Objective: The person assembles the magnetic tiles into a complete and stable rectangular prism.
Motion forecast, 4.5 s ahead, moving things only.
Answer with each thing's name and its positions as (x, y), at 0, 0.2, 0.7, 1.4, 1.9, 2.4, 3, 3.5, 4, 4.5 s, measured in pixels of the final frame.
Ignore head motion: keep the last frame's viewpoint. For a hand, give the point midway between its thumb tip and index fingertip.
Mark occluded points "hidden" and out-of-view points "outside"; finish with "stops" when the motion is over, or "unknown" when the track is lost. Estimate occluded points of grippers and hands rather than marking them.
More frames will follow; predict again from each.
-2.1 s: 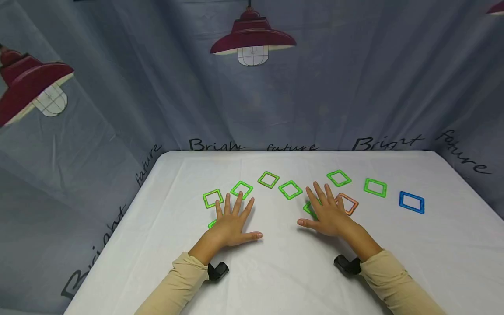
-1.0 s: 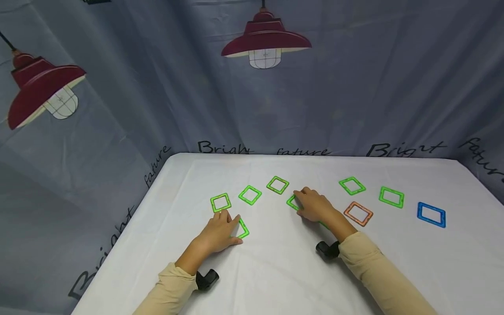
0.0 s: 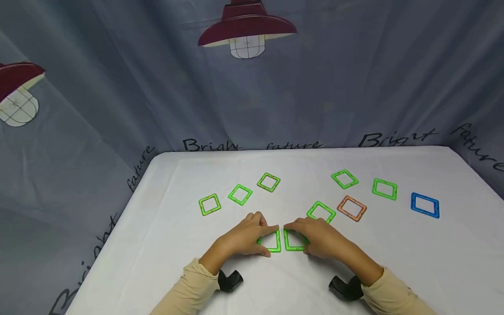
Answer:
green tile with red back: (209, 204) (209, 204) (209, 204) (209, 204) (209, 204) (210, 203) (214, 204) (230, 225) (245, 238) (250, 237)
left hand: (280, 241) (281, 242) (282, 242) (281, 241) (239, 202) (214, 204) (216, 206) (233, 225) (247, 237) (255, 237)

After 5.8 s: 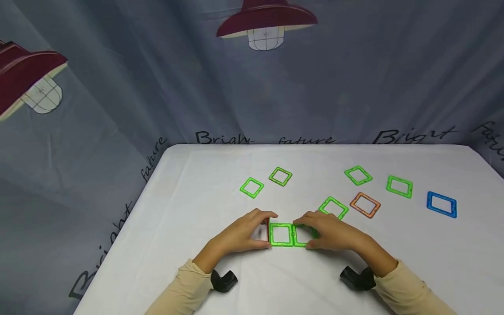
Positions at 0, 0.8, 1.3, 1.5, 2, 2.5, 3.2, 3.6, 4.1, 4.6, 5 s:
green square magnetic tile: (252, 187) (252, 187) (250, 188) (251, 189) (259, 194) (270, 202) (276, 201) (280, 206) (281, 215) stops
right hand: (306, 235) (262, 188) (254, 188) (255, 188) (266, 195) (279, 206) (287, 203) (292, 205) (293, 211) (291, 215) (291, 216)

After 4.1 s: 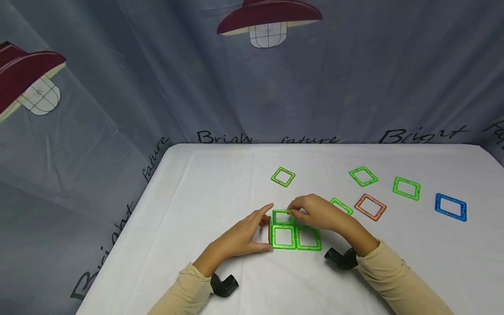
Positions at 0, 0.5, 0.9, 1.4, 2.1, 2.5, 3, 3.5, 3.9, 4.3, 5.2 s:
green tile with red back: (283, 177) (283, 177) (283, 177) (283, 177) (283, 177) (283, 177) (283, 177) (283, 177) (283, 177) (282, 177) (287, 186)
right hand: (295, 213) (294, 218) (293, 219) (294, 219) (293, 220) (294, 220) (294, 220) (293, 213) (285, 178) (288, 172) (294, 187)

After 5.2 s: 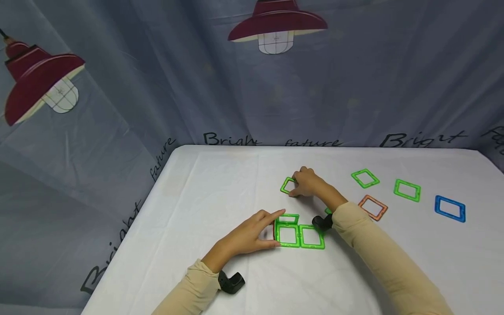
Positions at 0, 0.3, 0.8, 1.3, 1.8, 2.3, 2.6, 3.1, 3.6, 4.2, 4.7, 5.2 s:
green square magnetic tile: (287, 235) (287, 235) (287, 235) (287, 235) (287, 235) (287, 235) (287, 235) (287, 235) (287, 235) (284, 228) stops
green square magnetic tile: (311, 237) (311, 237) (311, 237) (311, 237) (311, 237) (311, 237) (311, 237) (311, 237) (311, 237) (307, 228) (305, 224) (305, 224)
green tile with red back: (275, 231) (275, 230) (275, 230) (276, 230) (276, 229) (275, 229) (275, 229) (276, 229) (275, 230) (272, 225) stops
green square magnetic tile: (287, 219) (287, 219) (287, 219) (287, 219) (287, 219) (287, 219) (287, 219) (287, 219) (287, 219) (283, 213) (280, 209) (280, 209)
green tile with red back: (291, 186) (296, 194) (304, 204) (307, 209) (311, 213) (311, 217) (311, 219) (311, 219) (311, 219) (306, 211) (302, 208) (303, 208)
green square magnetic tile: (329, 211) (329, 211) (329, 211) (329, 211) (329, 211) (329, 211) (329, 211) (329, 211) (346, 205) (345, 210) (336, 212) (332, 216)
left hand: (288, 228) (289, 228) (289, 228) (289, 228) (288, 228) (288, 228) (288, 227) (288, 228) (289, 229) (285, 223) (282, 220) (282, 220)
right hand: (298, 187) (302, 194) (309, 205) (313, 211) (316, 213) (317, 218) (316, 221) (324, 210) (343, 204) (349, 207) (339, 206) (336, 211)

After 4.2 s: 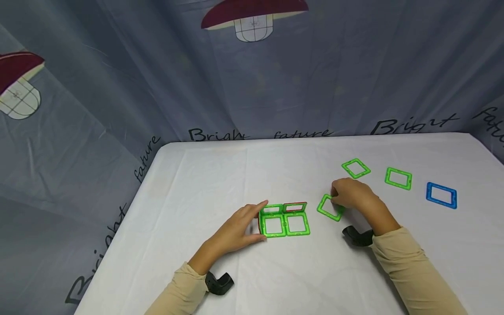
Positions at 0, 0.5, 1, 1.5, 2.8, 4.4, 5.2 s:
green square magnetic tile: (331, 207) (322, 210) (319, 213) (315, 214) (307, 213) stops
orange square magnetic tile: (364, 198) (364, 198) (364, 198) (364, 198) hidden (353, 191) (272, 212)
right hand: (339, 201) (329, 200) (325, 205) (319, 207) (324, 196) (358, 193) (277, 212)

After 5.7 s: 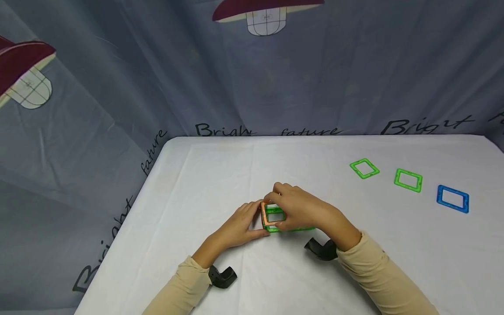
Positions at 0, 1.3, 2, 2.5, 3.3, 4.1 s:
green square magnetic tile: (365, 168) (365, 168) (365, 168) (361, 165) (337, 170) (302, 204)
right hand: (277, 215) (275, 215) (323, 173) (358, 161) (339, 169) (305, 208)

